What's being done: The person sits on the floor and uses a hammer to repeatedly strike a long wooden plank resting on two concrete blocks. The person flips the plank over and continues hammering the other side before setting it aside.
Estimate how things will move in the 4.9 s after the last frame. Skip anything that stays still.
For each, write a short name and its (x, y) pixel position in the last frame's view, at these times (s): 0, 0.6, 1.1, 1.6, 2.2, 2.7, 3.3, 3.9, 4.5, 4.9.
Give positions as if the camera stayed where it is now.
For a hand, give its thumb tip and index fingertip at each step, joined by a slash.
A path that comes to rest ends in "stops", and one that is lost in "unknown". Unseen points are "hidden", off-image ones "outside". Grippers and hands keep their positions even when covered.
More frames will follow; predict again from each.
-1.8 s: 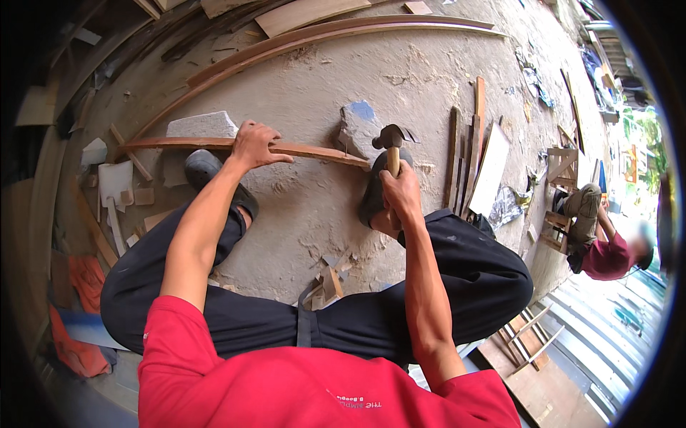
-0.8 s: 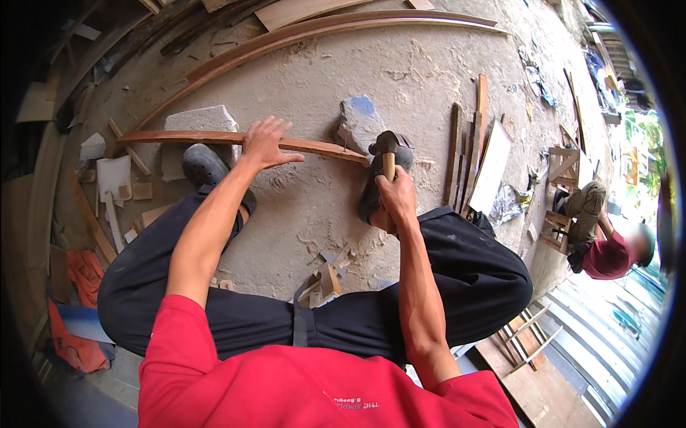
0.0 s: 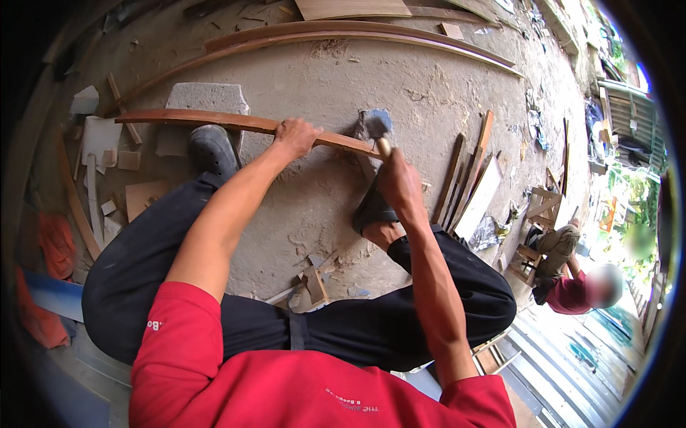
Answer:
claw hammer with wooden handle: (384, 148) (378, 124) (373, 117) (372, 106) (433, 154) (436, 182) (396, 175) (383, 183) (383, 175) (399, 189)
left hand: (306, 142)/(315, 130) (314, 135)/(314, 137) (313, 135)/(312, 136) (318, 135)/(316, 134) (330, 151)/(316, 124) (327, 159)/(324, 118) (328, 152)/(326, 125) (329, 150)/(328, 120) (327, 152)/(327, 120) (304, 143)/(324, 117)
right hand: (383, 164)/(391, 161) (389, 140)/(386, 130) (386, 136)/(382, 122) (385, 126)/(381, 117) (422, 168)/(426, 169) (425, 189)/(428, 192) (386, 183)/(388, 183) (382, 188)/(387, 185) (374, 187)/(383, 183) (392, 196)/(399, 193)

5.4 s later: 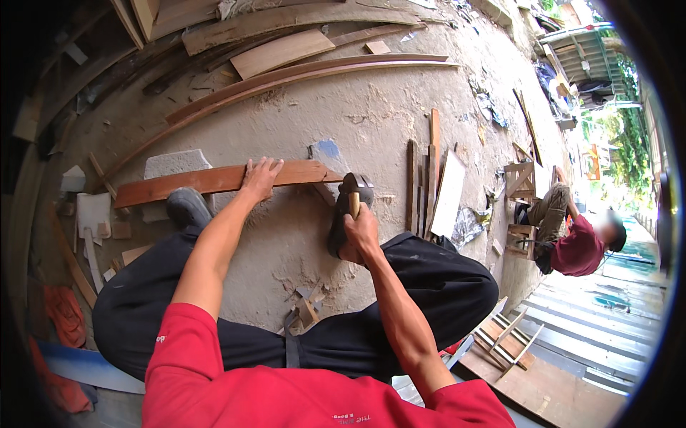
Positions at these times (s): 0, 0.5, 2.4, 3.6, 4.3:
claw hammer with wooden handle: (355, 205) (332, 188) (344, 196) (334, 197) (343, 186)
long wooden plank with angled end: (232, 178) (231, 179) (212, 184) (220, 185) hidden
left hand: (267, 187)/(280, 161) (272, 188)/(282, 162) (259, 198)/(267, 161) (270, 198)/(278, 161) unknown
right hand: (348, 215)/(356, 211) (333, 198)/(337, 191) (337, 201)/(343, 198) (328, 203)/(334, 198) (332, 191)/(338, 186)

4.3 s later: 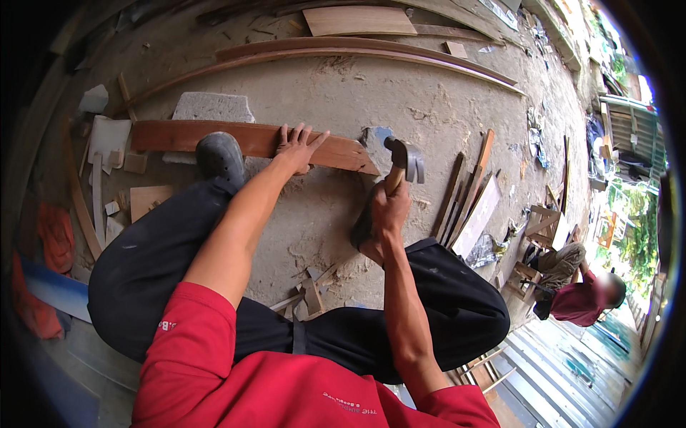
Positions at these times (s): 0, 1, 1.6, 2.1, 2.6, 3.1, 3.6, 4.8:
claw hammer with wooden handle: (393, 182) (391, 194) (369, 189) (369, 190) (404, 195) (411, 195) (404, 197) (451, 210)
long wooden plank with angled end: hidden (258, 141) (257, 139) (256, 140) (267, 138) (275, 125) (286, 144) (295, 166)
right hand: (381, 184)/(388, 180) (376, 193)/(382, 190) (358, 191)/(362, 189) (359, 193)/(366, 188) (394, 197)/(395, 198) (398, 181)/(399, 190) (396, 181)/(392, 181) (446, 209)/(446, 207)

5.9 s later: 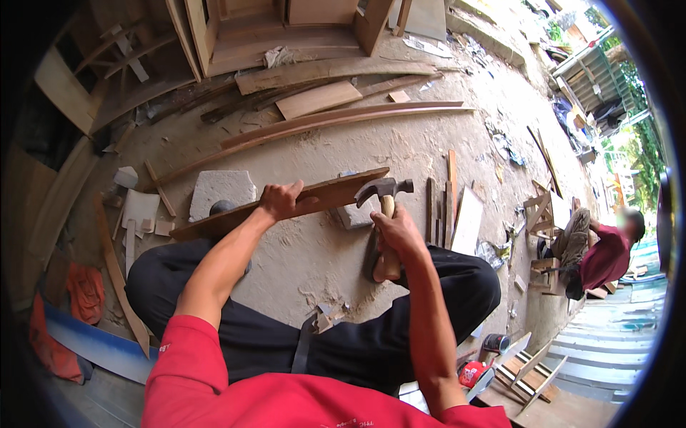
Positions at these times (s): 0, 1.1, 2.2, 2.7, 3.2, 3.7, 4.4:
claw hammer with wooden handle: (388, 212) (402, 216) (375, 223) (371, 222) (360, 226) (357, 217) (450, 220)
long wooden plank with angled end: (280, 207) (297, 206) (295, 207) (277, 214) (281, 214) (258, 181) (267, 181)
left hand: (316, 199)/(295, 193) (340, 195)/(317, 190) (337, 198)/(319, 195) (298, 197)/(298, 216) (300, 200)/(295, 214) (277, 166)/(266, 180) (304, 178)/(285, 161)
right hand: (374, 212)/(383, 212) (388, 217)/(391, 214) (367, 225)/(368, 230) (351, 223)/(364, 232) (340, 235)/(355, 237) (338, 222)/(347, 225) (433, 215)/(441, 228)

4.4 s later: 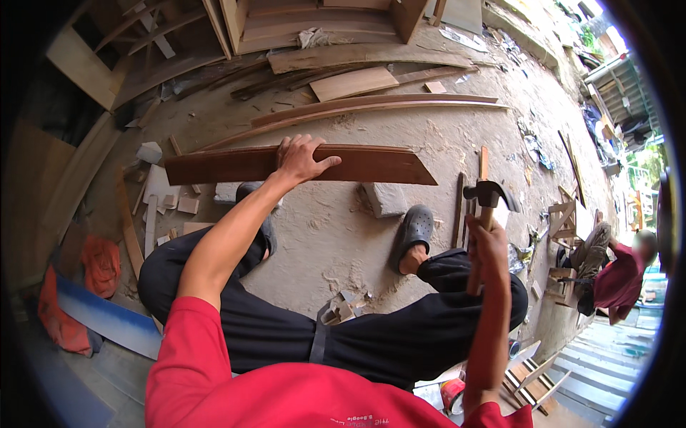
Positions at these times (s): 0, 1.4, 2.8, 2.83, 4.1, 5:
claw hammer with wooden handle: (485, 221) (444, 241) (337, 218) (338, 218) (414, 218) (404, 230)
long wooden plank with angled end: (300, 164) (312, 194) (302, 202) (302, 202) (297, 188) (300, 194)
left hand: (340, 163)/(320, 144) (317, 212)/(325, 179) (296, 218)/(310, 184) (296, 219)/(310, 184) (315, 197)/(312, 183) (312, 202)/(313, 194)
right hand: (468, 215)/(474, 228) (432, 245)/(442, 249) (337, 221)/(346, 218) (338, 220)/(348, 217) (411, 216)/(412, 227) (401, 225)/(400, 241)

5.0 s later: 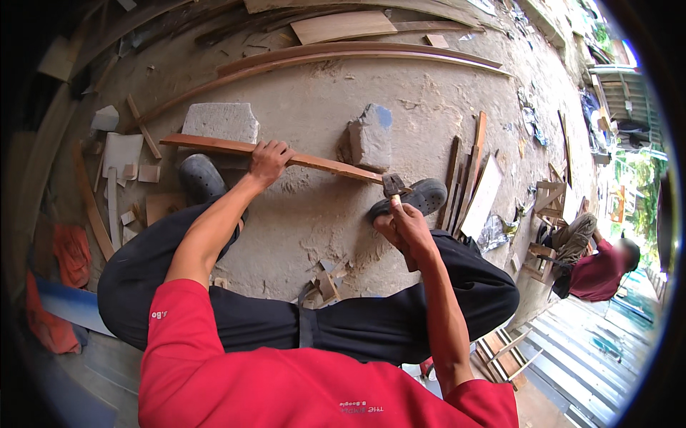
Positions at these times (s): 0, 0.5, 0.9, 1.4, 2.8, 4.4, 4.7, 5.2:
claw hammer with wooden handle: (397, 204) (386, 186) (373, 180) (364, 171) (408, 199) (371, 141) (365, 147) (360, 150)
left hand: (288, 163)/(289, 153) (298, 163)/(297, 153) (300, 163)/(296, 152) (302, 161)/(298, 152) (311, 148)/(285, 152) (300, 171)/(306, 140) stops
right hand: (394, 200)/(391, 216) (381, 185)/(382, 198) (370, 174)/(369, 191) (359, 160)/(368, 175) (401, 192)/(398, 206) (362, 136)/(364, 145) (358, 144)/(360, 160) (353, 147)/(358, 158)

